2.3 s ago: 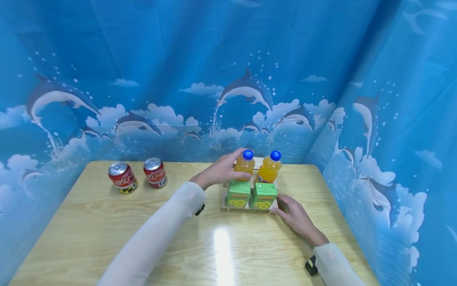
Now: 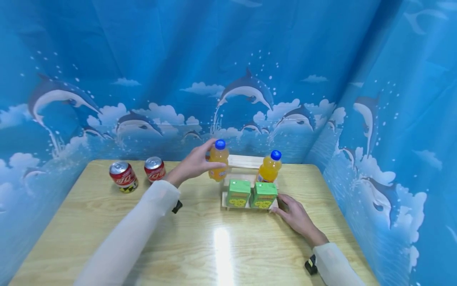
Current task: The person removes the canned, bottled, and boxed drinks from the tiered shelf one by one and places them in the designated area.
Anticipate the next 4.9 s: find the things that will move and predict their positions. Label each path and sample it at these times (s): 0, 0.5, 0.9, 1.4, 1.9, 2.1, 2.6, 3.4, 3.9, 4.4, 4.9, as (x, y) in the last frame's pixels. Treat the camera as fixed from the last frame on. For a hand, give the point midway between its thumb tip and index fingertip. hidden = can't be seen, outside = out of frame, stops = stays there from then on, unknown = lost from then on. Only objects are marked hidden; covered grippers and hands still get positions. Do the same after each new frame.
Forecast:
orange soda bottle with blue cap: (218, 160) (207, 161) (195, 163) (183, 166) (170, 168) (164, 169) (151, 174) (127, 182) (112, 187) (98, 189) (88, 192)
left hand: (225, 153) (212, 153) (199, 156) (187, 157) (174, 159) (169, 161) (154, 164) (129, 170) (113, 176) (98, 177) (86, 179)

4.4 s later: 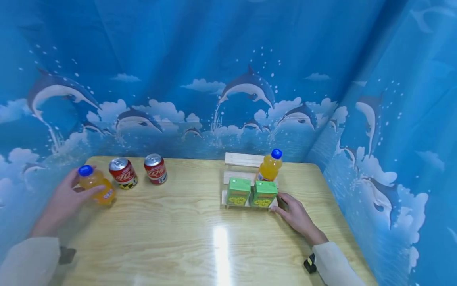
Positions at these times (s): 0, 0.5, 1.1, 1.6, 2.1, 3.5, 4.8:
orange soda bottle with blue cap: (97, 186) (88, 189) stops
left hand: (97, 174) (86, 176) (85, 180) (87, 179) (86, 171) (108, 149) (182, 142)

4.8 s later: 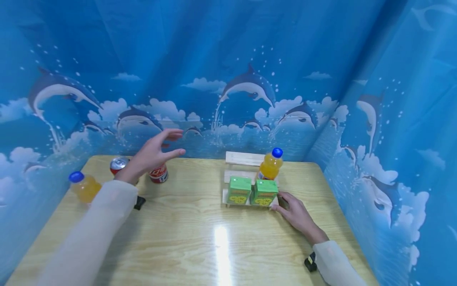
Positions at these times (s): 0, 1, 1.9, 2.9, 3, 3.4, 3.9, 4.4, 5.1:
left hand: (183, 141) (224, 143) (256, 150) (275, 156) (276, 156) (278, 159) (278, 160) (278, 160) (278, 153)

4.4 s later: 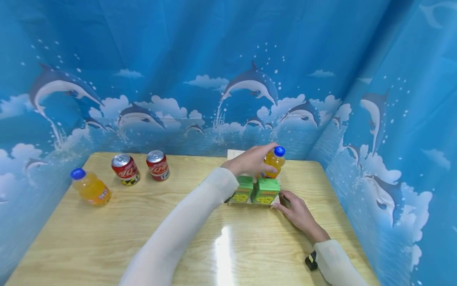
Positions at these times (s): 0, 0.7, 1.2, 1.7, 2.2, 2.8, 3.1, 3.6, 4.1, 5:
orange soda bottle with blue cap: (273, 163) (273, 158) (263, 152) (246, 149) (231, 148) (215, 149) (207, 150) (194, 155) (178, 160) (151, 172)
left hand: (280, 159) (280, 152) (270, 144) (252, 141) (235, 140) (219, 142) (211, 144) (196, 147) (179, 153) (152, 162)

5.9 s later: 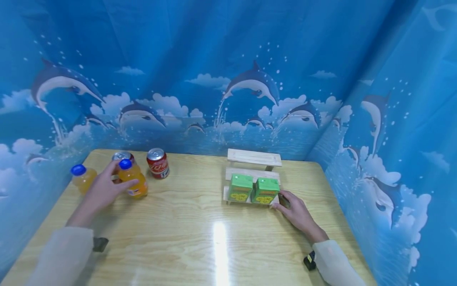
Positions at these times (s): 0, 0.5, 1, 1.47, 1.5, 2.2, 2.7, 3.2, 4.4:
left hand: (131, 167) (127, 169) (126, 171) (127, 164) (127, 163) (134, 147) (150, 146) (178, 155) (232, 173)

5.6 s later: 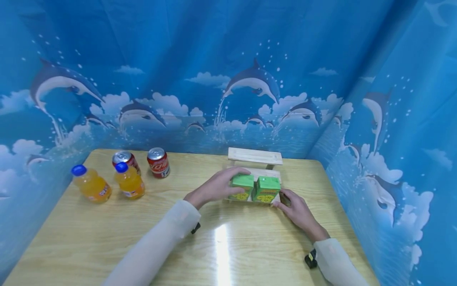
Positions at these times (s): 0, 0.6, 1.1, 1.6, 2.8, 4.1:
green juice carton: (241, 188) (240, 187) (230, 184) (208, 180) (172, 177) (168, 180)
left hand: (248, 183) (246, 182) (235, 177) (213, 173) (175, 169) (171, 169)

